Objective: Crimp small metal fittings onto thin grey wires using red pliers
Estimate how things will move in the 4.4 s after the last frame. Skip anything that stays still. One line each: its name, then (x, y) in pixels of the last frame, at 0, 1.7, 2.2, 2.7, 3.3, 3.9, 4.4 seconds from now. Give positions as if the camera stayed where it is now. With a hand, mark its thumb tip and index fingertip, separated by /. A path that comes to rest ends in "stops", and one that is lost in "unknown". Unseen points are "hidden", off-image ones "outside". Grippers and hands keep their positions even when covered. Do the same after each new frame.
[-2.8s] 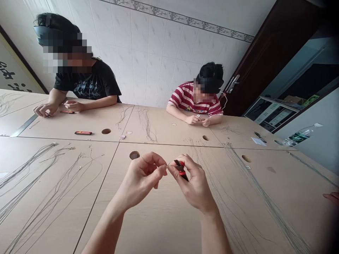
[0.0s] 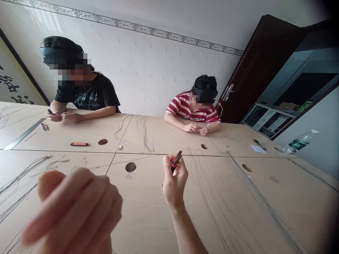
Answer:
red and black pliers: (175, 162) (180, 164) (165, 176) (167, 178) (185, 172) (182, 172) (172, 176)
thin grey wire with metal fitting: (163, 173) (161, 175) (138, 172) (143, 169) (169, 165) (171, 177) (151, 166)
left hand: (59, 178)/(120, 191) (160, 205)/(160, 224) (90, 145)/(97, 134) (132, 143)/(148, 142) (166, 161)/(165, 182) (170, 188)/(169, 207) (121, 177)/(126, 209)
right hand: (167, 156)/(167, 165) (177, 153)/(179, 157) (153, 170)/(154, 176) (156, 177)/(153, 178) (174, 167)/(173, 167) (174, 168)/(170, 168) (166, 172)/(161, 173)

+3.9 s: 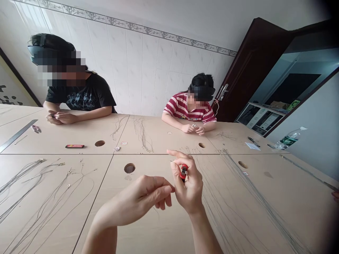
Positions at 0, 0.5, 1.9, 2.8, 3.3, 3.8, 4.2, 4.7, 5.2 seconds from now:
red and black pliers: (183, 171) (174, 176) (178, 179) (186, 175) (183, 179) (184, 178) (182, 178) (181, 176) (180, 175)
thin grey wire with metal fitting: (173, 176) (153, 166) (167, 161) (165, 155) (161, 160) (151, 167) (164, 166) (167, 165) (166, 164)
left hand: (173, 187)/(171, 207) (125, 179)/(133, 211) (166, 159)/(168, 166) (143, 154)/(146, 142) (118, 146)/(134, 135) (122, 148)/(137, 132) (148, 149)/(167, 146) (165, 158)/(172, 160) (161, 162)/(170, 166)
right hand: (175, 168)/(172, 168) (167, 172)/(163, 173) (170, 167)/(168, 169) (178, 167)/(175, 167) (175, 168)/(172, 170) (173, 171)/(171, 178) (169, 171)/(168, 174) (174, 169)/(170, 168) (173, 169)/(170, 168)

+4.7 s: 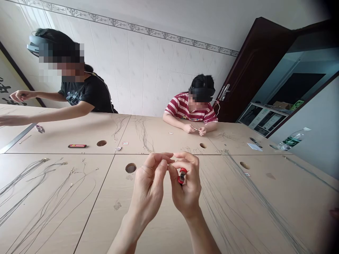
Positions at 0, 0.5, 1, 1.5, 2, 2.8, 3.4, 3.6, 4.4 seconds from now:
red and black pliers: (182, 176) (181, 174) (179, 172) (176, 172) (175, 172) (172, 171) (170, 169) stops
thin grey wire with metal fitting: (168, 165) (167, 164) (167, 163) (164, 163) (163, 162) (156, 157) (160, 157) (160, 157) (164, 157)
left hand: (166, 158)/(173, 160) (163, 161)/(171, 166) (161, 162)/(165, 171) (159, 162)/(161, 172) (158, 162)/(160, 172) (152, 158)/(156, 163) (155, 161)/(160, 166) (156, 161)/(161, 166) (161, 161)/(166, 163)
right hand: (175, 169)/(171, 168) (174, 169)/(171, 168) (172, 167)/(170, 168) (171, 169)/(168, 168) (169, 167)/(166, 168) (172, 185)/(165, 170) (171, 184)/(164, 171) (171, 183)/(165, 174) (171, 180)/(168, 176)

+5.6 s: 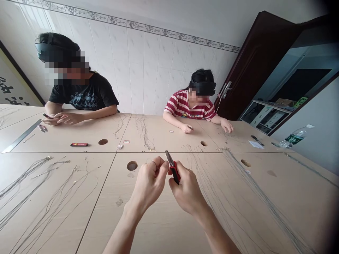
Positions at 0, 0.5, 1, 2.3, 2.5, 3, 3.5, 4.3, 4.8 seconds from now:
thin grey wire with metal fitting: (166, 160) (166, 163) (165, 164) (164, 164) (164, 164) (161, 161) (160, 162) (163, 166) (162, 167)
left hand: (167, 162)/(165, 175) (167, 165)/(156, 179) (165, 166)/(155, 181) (163, 167)/(153, 179) (164, 168)/(153, 180) (161, 166)/(160, 165) (157, 163)/(159, 168) (160, 167)/(162, 165) (161, 170)/(162, 171)
right hand: (172, 179)/(169, 175) (173, 181)/(169, 178) (172, 181)/(170, 179) (171, 178)/(171, 176) (171, 179)/(170, 176) (171, 180)/(171, 177) (165, 175)/(165, 169) (165, 167)/(168, 173) (167, 169)/(169, 175)

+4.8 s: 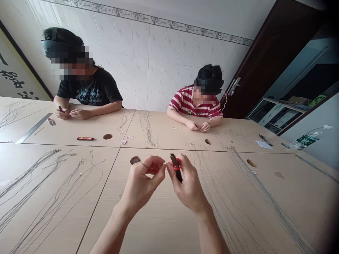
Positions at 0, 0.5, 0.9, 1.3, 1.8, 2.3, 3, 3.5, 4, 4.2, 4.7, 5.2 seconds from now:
red and black pliers: (176, 167) (176, 168) (176, 168) (176, 169) (175, 167) (179, 167) (201, 160) (208, 156) (187, 166) (183, 167) (181, 168) (184, 173)
thin grey wire with metal fitting: (165, 164) (165, 163) (166, 164) (165, 164) (165, 163) (168, 164) (178, 166) (183, 173) (163, 182) (160, 199) (154, 162) (167, 167)
left hand: (164, 166)/(165, 168) (163, 166)/(165, 169) (164, 166)/(165, 165) (164, 166)/(165, 168) (163, 166)/(165, 170) (165, 165)/(168, 170) (132, 198)/(138, 217) unknown
right hand: (170, 165)/(172, 171) (170, 166)/(171, 170) (170, 166)/(171, 170) (171, 167)/(170, 170) (169, 166)/(170, 169) (171, 165)/(172, 169) (192, 157)/(194, 163) (202, 154)/(201, 158) (180, 164)/(181, 169) (176, 166)/(177, 169) (174, 165)/(175, 170) (178, 171)/(176, 174)

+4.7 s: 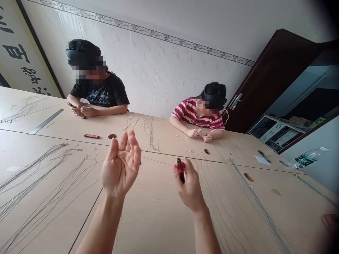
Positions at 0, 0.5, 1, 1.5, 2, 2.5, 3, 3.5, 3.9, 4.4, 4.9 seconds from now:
red and black pliers: (181, 170) (184, 175) (190, 169) (179, 173) (178, 178) (181, 177) (180, 176) (184, 173) (171, 169) stops
thin grey wire with metal fitting: (158, 162) (168, 168) (176, 172) (168, 167) (162, 170) (170, 170) (170, 169) (167, 164) (161, 158) (164, 159) (165, 160)
left hand: (114, 139)/(128, 136) (160, 150)/(171, 159) (174, 174)/(172, 221) (119, 153)/(133, 180) (154, 152)/(171, 152) (164, 163)/(166, 175) (164, 168)/(165, 174) (163, 163)/(162, 168) (157, 161)/(156, 165) (160, 164)/(162, 167) (162, 165)/(163, 167)
right hand: (175, 168)/(175, 171) (178, 173)/(177, 174) (183, 166)/(183, 170) (175, 173)/(173, 173) (173, 176)/(172, 178) (176, 173)/(175, 175) (175, 173)/(174, 174) (177, 169)/(176, 167) (171, 179)/(167, 172) (169, 179)/(167, 175) (167, 174)/(169, 179)

